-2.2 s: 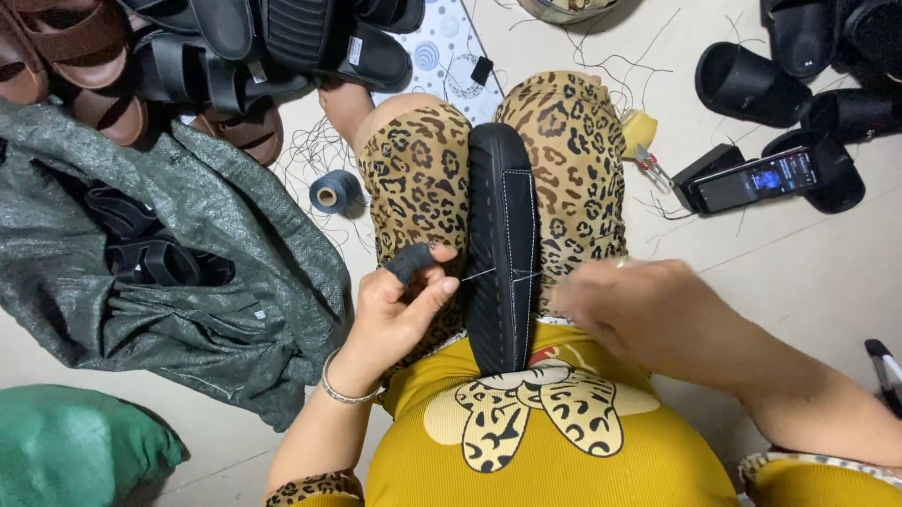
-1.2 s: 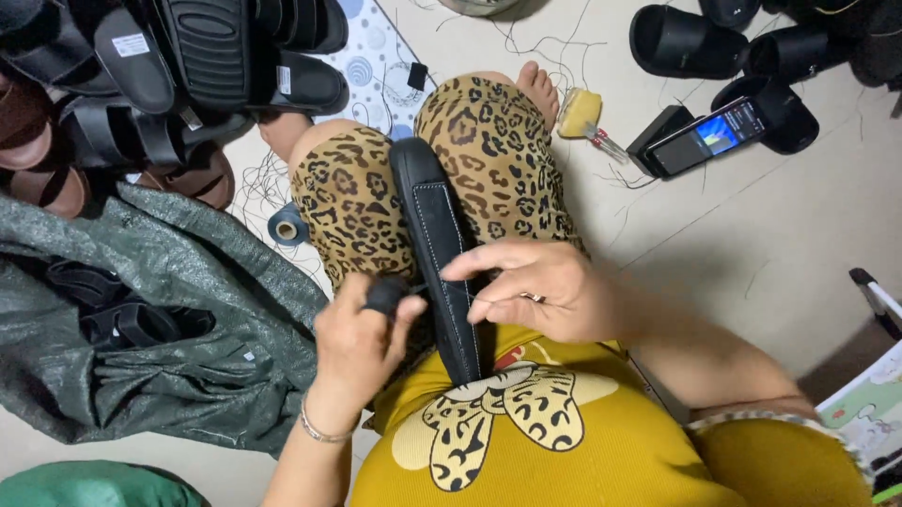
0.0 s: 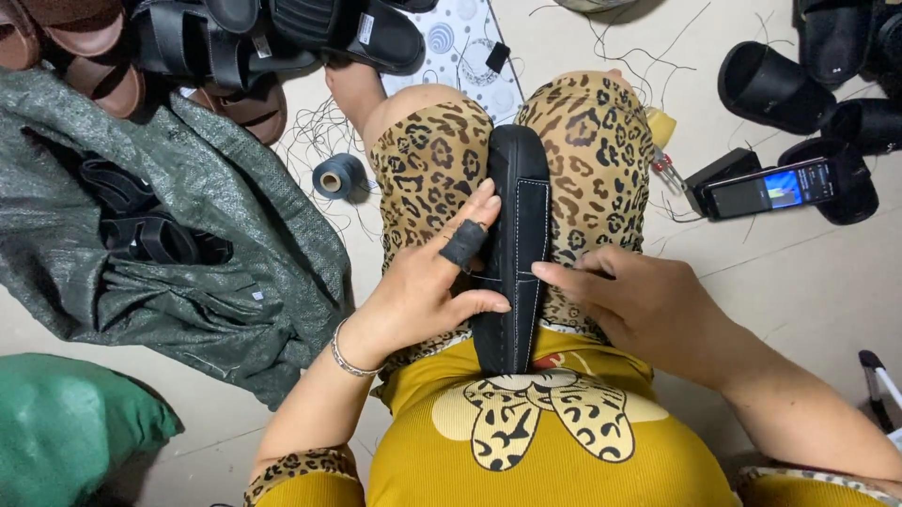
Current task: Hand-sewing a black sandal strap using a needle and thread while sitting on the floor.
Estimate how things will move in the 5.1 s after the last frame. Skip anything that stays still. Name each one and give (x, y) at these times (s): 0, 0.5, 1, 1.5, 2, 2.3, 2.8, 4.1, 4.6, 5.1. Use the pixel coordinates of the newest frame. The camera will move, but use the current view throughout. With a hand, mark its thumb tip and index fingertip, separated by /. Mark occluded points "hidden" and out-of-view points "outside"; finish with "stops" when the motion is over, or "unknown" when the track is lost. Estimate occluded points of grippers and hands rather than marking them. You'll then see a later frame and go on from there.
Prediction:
sewing awl with metal collar: (589, 273) (572, 274) (553, 264) (679, 278) (630, 259) (633, 266) (619, 271) (843, 150) (786, 172) (723, 197)
length of grey sewing thread: (519, 277) (519, 277) (492, 281) (515, 266) (562, 278) (562, 275) (553, 273) (551, 266) (556, 282) (546, 241)
left hand: (511, 308)/(495, 200) (514, 300)/(490, 197) (468, 291)/(468, 280) (470, 266)/(465, 246) (487, 288)/(477, 289) (551, 314)/(534, 334) (587, 353)/(530, 348) (465, 297)/(450, 297) (433, 209)/(450, 202) (307, 74)/(320, 101)
right hand: (584, 297)/(539, 268) (580, 316)/(543, 264) (542, 270)/(533, 228) (667, 283)/(637, 238) (594, 273)/(582, 265) (593, 263)/(589, 280) (580, 295)/(570, 250) (814, 132)/(806, 130) (580, 321)/(564, 323) (679, 192)/(672, 185)

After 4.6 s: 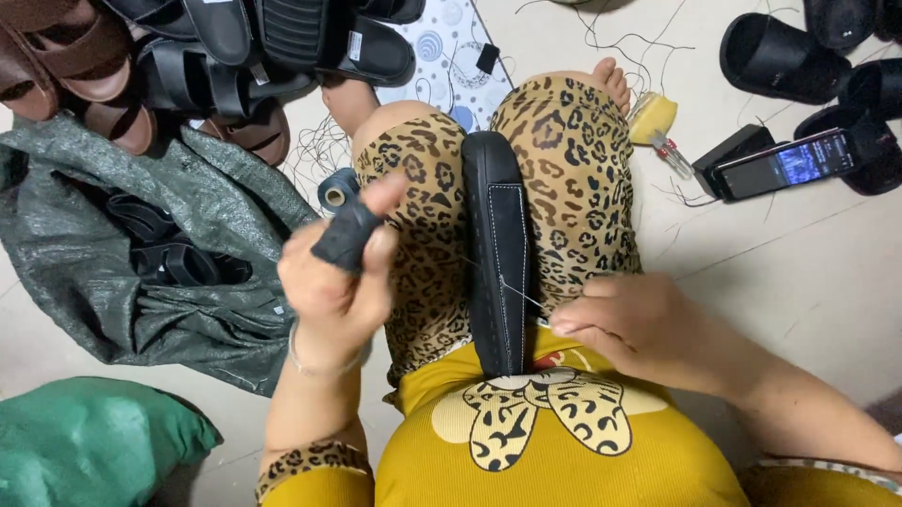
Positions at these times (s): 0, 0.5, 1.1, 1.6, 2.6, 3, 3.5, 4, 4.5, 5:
sewing awl with metal collar: (772, 156) (702, 188) (577, 258) (510, 255) (591, 278) (591, 258) (585, 263) (658, 235) (732, 206) (721, 196)
length of grey sewing thread: (517, 292) (508, 251) (463, 265) (463, 265) (482, 274) (529, 271) (569, 289) (533, 282) (554, 273) (548, 258)
left hand: (397, 228)/(417, 218) (278, 107)/(295, 130) (493, 301)/(463, 184) (498, 298)/(457, 188) (426, 251)/(412, 220) (516, 308)/(504, 335) (530, 370)/(510, 372) (451, 309)/(459, 279) (458, 344)/(468, 354) (355, 143)/(366, 131)
right hand: (565, 324)/(551, 326) (657, 187)/(650, 179) (578, 282)/(523, 256) (508, 265)/(516, 244) (549, 290)/(543, 293) (549, 263)/(542, 272) (545, 271)/(535, 285) (512, 256)/(511, 265) (715, 177)/(713, 161) (551, 325)/(533, 315)

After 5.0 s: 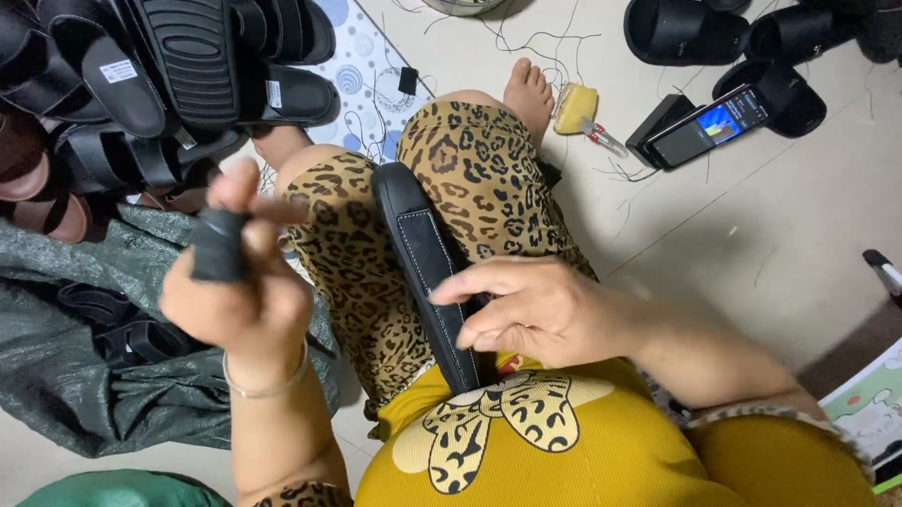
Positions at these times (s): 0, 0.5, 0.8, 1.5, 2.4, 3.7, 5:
sewing awl with metal collar: (620, 181) (609, 173) (519, 256) hidden (530, 263) (545, 264) (491, 251)
length of grey sewing thread: (423, 292) (441, 277) (329, 308) (329, 308) (366, 301) (410, 287) (296, 295)
left hand: (236, 211)/(250, 194) (158, 203)/(166, 228) (398, 314)/(344, 221) (431, 312)/(374, 211) (340, 279)/(325, 261) (366, 334)/(398, 315) (419, 311)/(369, 206)
right hand: (478, 341)/(460, 334) (571, 175)/(569, 132) (514, 294)/(467, 259) (433, 279)/(450, 272) (500, 290)/(486, 269) (514, 246)/(502, 239) (499, 279)/(444, 264)

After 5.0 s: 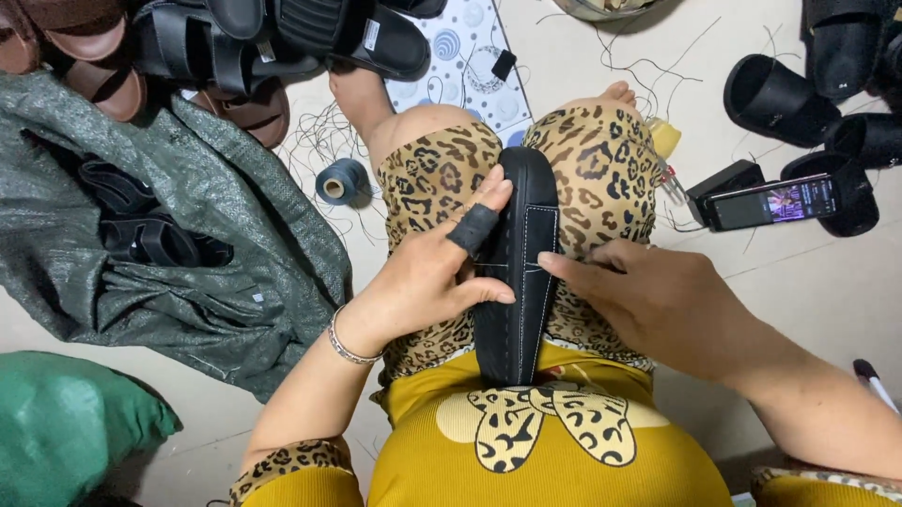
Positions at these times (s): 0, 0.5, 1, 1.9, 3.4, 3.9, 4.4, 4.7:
sewing awl with metal collar: (599, 265) (573, 266) (547, 266) (601, 255) (656, 269) (564, 310) (733, 244) (617, 273)
length of grey sewing thread: (516, 266) (516, 266) (503, 266) (511, 266) (542, 265) (530, 265) (547, 264) (545, 267)
left hand: (515, 302)/(507, 185) (515, 293)/(499, 181) (493, 267)/(502, 250) (514, 307)/(502, 195) (437, 238)/(429, 209) (429, 254)/(420, 224) (375, 228)/(367, 215) (441, 242)/(428, 217)
right hand: (593, 293)/(550, 263) (554, 278)/(548, 263) (552, 276)/(546, 240) (607, 277)/(555, 254) (624, 286)/(609, 261) (584, 300)/(588, 302) (685, 210)/(677, 214) (579, 266)/(577, 248)

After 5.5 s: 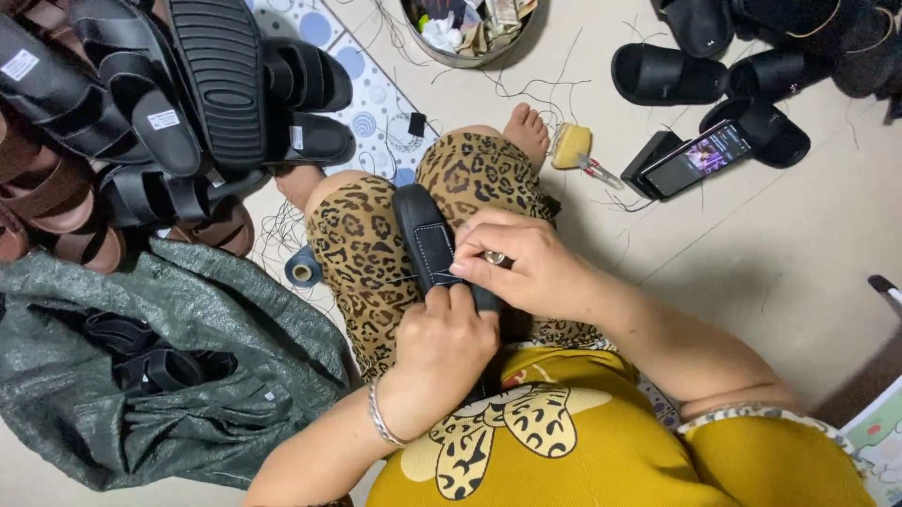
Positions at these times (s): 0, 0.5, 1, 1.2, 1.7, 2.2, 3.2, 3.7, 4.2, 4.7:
black sandal with white stitching: (440, 270) (440, 270) (440, 270) (440, 270) (440, 270) (440, 270) (432, 285) (433, 286) (440, 289) (440, 289)
sewing awl with metal collar: (496, 259) (479, 276) (612, 158) (666, 110) (633, 139) (599, 168) (495, 253) (454, 255) (576, 234) (472, 279)
length of grey sewing thread: (445, 275) (440, 363) (425, 300) (448, 263) (445, 279) (426, 260) (416, 276) (390, 289) (433, 264) (433, 263)
left hand: (475, 312)/(471, 326) (412, 378)/(408, 379) (380, 301)/(376, 275) (406, 321)/(376, 360) (344, 241)/(340, 210) (214, 188)/(225, 203) (438, 312)/(391, 215) (357, 315)/(374, 304) (363, 284)/(353, 270) (365, 294)/(358, 277)
right hand: (457, 262)/(462, 268) (437, 293)/(427, 294) (455, 253)/(465, 266) (634, 91)/(631, 87) (503, 303)/(484, 303) (566, 155)/(565, 141) (503, 284)/(456, 256) (447, 270)/(442, 240) (559, 260)/(527, 226) (505, 249)/(469, 248)

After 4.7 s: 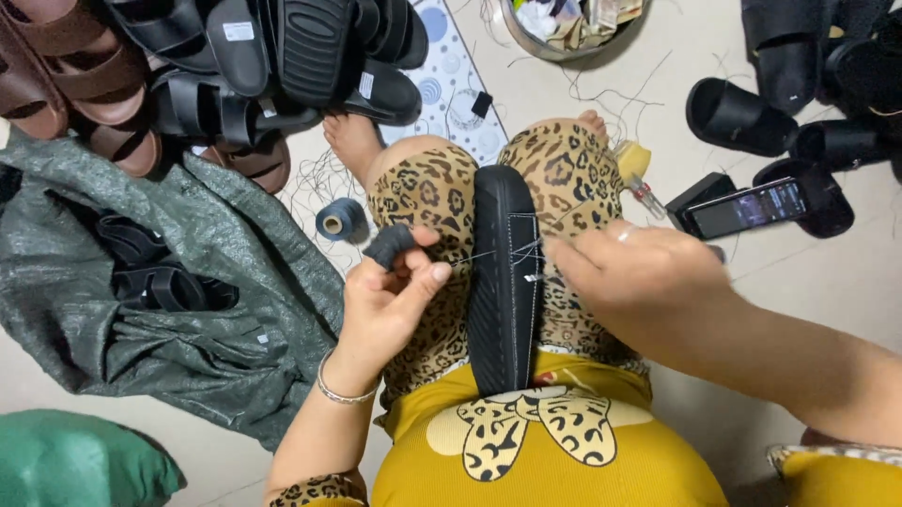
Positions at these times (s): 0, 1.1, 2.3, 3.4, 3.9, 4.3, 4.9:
sewing awl with metal collar: (550, 277) (623, 259) (574, 236) (613, 233) (659, 244) (623, 244) (592, 238)
length of grey sewing thread: (514, 252) (489, 253) (494, 252) (524, 240) (517, 242) (517, 249) (516, 221)
left hand: (441, 266)/(435, 247) (497, 293)/(442, 303) (503, 285)/(489, 173) (478, 249)/(479, 231) (450, 232)/(446, 207) (450, 246)/(446, 224) (522, 271)/(513, 287)
right hand: (592, 256)/(555, 246) (572, 256)/(554, 271) (583, 259)/(532, 238) (622, 258)/(585, 216) (628, 239)/(623, 248) (579, 248)/(567, 238) (560, 223)/(543, 219)

